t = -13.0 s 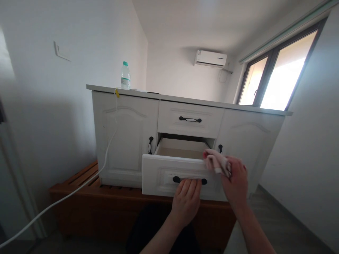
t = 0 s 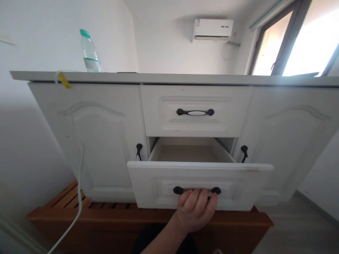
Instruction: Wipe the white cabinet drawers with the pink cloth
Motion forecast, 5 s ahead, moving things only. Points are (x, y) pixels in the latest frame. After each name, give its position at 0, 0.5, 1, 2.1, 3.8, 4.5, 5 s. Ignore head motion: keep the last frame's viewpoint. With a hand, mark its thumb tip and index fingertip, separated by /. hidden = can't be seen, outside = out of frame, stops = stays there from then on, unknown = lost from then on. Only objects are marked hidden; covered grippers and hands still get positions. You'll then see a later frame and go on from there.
pink cloth: hidden hidden (238, 195) (158, 147) hidden (162, 170) (207, 173)
white drawer with black handle: (197, 185) (191, 161) (191, 155) stops
left hand: (211, 199)/(215, 197) (199, 172)/(205, 167) (196, 166)/(202, 158) (170, 249)/(169, 235) stops

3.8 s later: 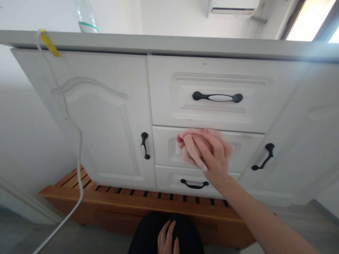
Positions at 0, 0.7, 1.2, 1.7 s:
pink cloth: hidden (169, 163) (219, 170) (233, 182)
left hand: (174, 237)/(173, 223) (172, 237)/(173, 223) (173, 237)/(173, 222) (193, 202)/(200, 194)

